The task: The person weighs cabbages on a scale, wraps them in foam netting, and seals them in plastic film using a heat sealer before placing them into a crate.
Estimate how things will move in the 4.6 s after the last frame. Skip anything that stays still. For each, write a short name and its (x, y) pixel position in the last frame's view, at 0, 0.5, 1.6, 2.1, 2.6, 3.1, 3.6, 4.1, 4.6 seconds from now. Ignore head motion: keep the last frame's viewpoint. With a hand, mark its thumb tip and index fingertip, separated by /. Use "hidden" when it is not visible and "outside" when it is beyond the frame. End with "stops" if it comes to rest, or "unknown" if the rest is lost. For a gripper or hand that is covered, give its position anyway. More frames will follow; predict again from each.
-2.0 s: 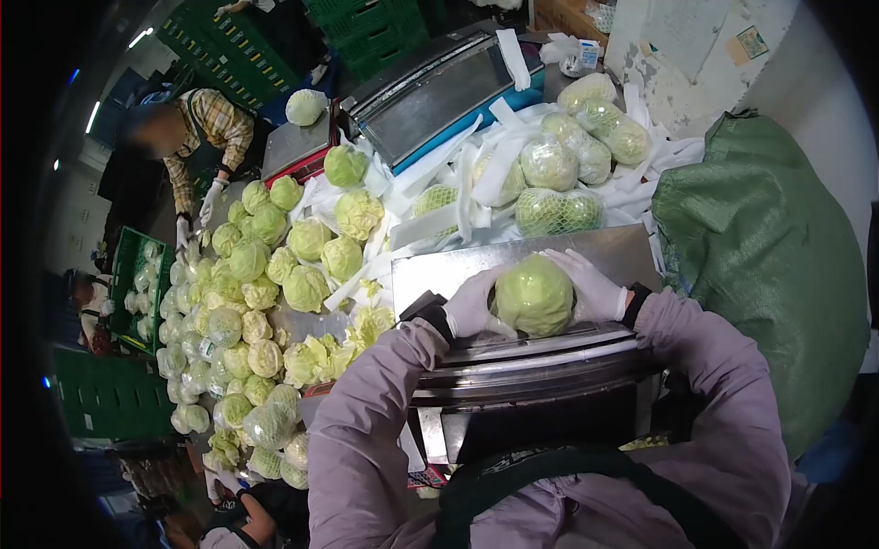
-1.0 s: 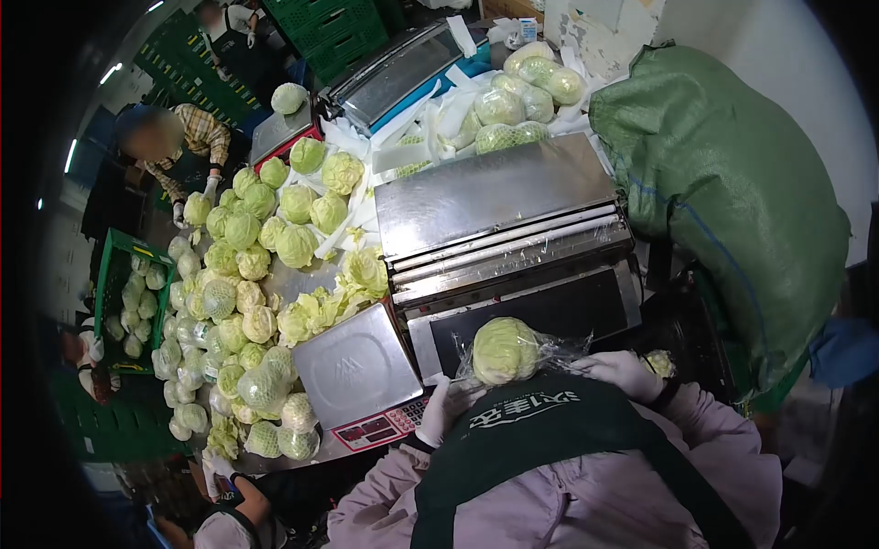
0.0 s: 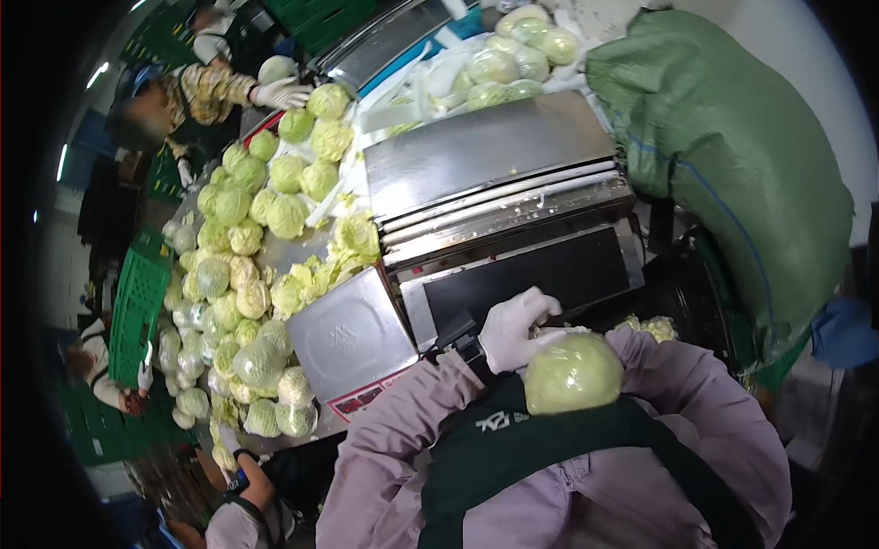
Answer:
green cabbage: (573, 375) (603, 380) (677, 296) (675, 300) (675, 300) (675, 300) (675, 300) hidden hidden
film-wrapped cabbage: hidden hidden (676, 331) (663, 330) (664, 321) (663, 324) (654, 325) hidden hidden
left hand: (562, 334)/(554, 315) (609, 339)/(616, 344) (608, 314)/(606, 308) (617, 309)/(614, 306) (613, 302)/(613, 301) (599, 305)/(601, 302) (485, 304)/(482, 291) unknown
right hand: (545, 346)/(532, 352) (652, 310)/(624, 303) (672, 290)/(696, 297) (673, 330)/(680, 338) (652, 321)/(674, 324) (654, 327)/(678, 334) (674, 304)/(683, 297) (560, 219)/(567, 188) (438, 225)/(437, 198)

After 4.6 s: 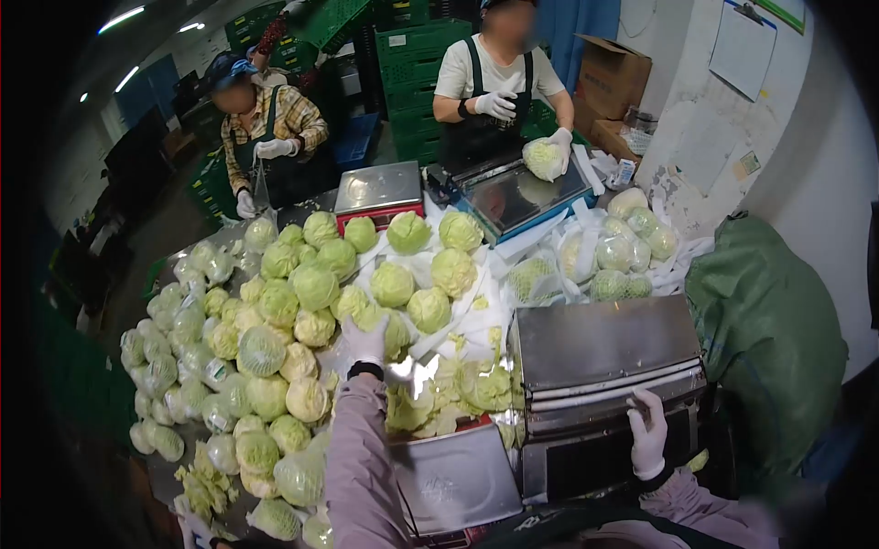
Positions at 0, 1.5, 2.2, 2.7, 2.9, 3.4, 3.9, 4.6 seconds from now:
pale leafy cabbage: (383, 334) (456, 497) (447, 546) outside outside outside (458, 513) (462, 528)
left hand: (387, 318)/(346, 313) (429, 523)/(437, 482) outside/(397, 542) outside outside outside/(432, 536) (479, 512)/(429, 485) (371, 544)/(326, 526)
right hand: (632, 415)/(637, 394) (513, 532)/(500, 522) (500, 471)/(495, 464) (476, 497)/(450, 491) (497, 536)/(453, 523) (540, 548)/(504, 493) (556, 516)/(546, 500) (568, 515)/(556, 508)

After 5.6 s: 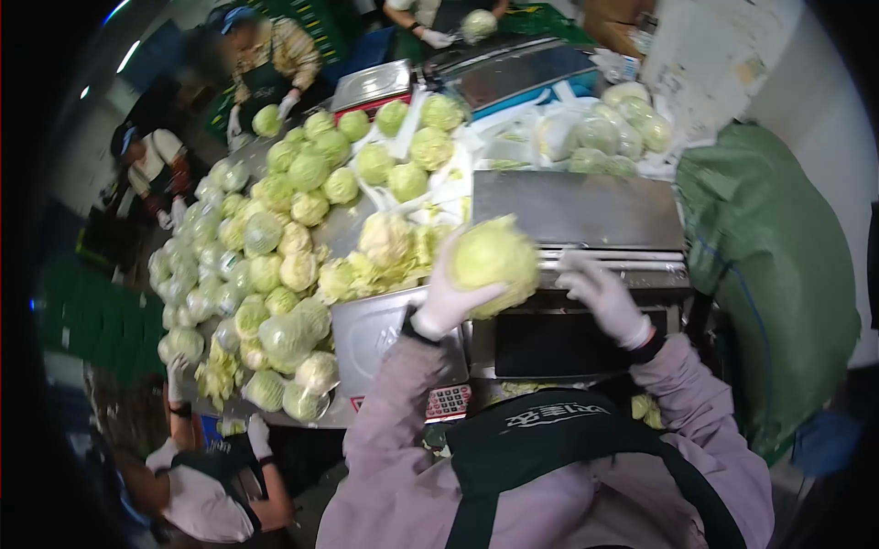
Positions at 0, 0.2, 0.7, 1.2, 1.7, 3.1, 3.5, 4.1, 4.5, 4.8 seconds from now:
pale leafy cabbage: (493, 266) (584, 186) (594, 209) (592, 210) (592, 210) (571, 352) (567, 366) (562, 402) (644, 422) (672, 421)
left hand: (501, 289)/(468, 229) (596, 219)/(569, 153) (589, 220)/(563, 177) (550, 273)/(558, 266) (499, 103)/(508, 72) (513, 372)/(528, 374) (473, 365)/(488, 382) (551, 379)/(556, 381) (664, 395)/(663, 392) (685, 405)/(678, 382)
right hand: (571, 281)/(565, 261) (606, 200)/(607, 178) (628, 220)/(624, 205) (656, 275)/(652, 275) (683, 109)/(666, 94) (642, 360)/(623, 360) (661, 365)/(661, 370) (552, 378)/(544, 382) (658, 388)/(635, 372) (698, 429)/(677, 408)

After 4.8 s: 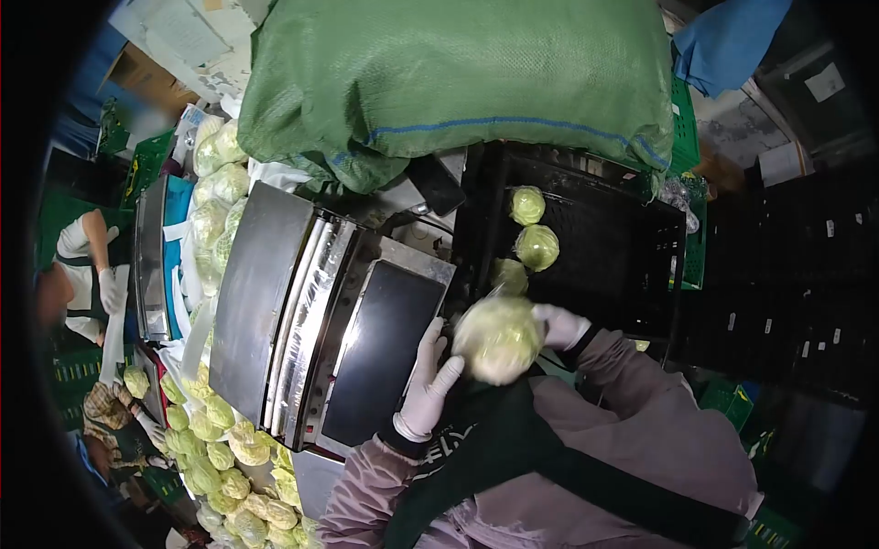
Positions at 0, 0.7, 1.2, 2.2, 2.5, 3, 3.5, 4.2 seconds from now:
pale leafy cabbage: (497, 339) (540, 291) hidden hidden hidden hidden hidden hidden
yellowish cabbage: (279, 514) (279, 514) (279, 514) (262, 498) (253, 489) stops
green cabbage: (205, 475) (205, 475) (205, 475) (205, 475) (202, 477) (205, 491) (277, 490) (280, 480)
left hand: (457, 360)/(440, 325) (368, 436)/(356, 421) (335, 535)/(326, 531) (241, 495)/(240, 504) (191, 477)/(221, 495) (210, 515)/(202, 493) (274, 502)/(260, 494) (263, 527)/(281, 548)
right hand: (534, 308)/(493, 310) (522, 292)/(527, 298) (460, 252)/(460, 228) (336, 453)/(319, 444) stops

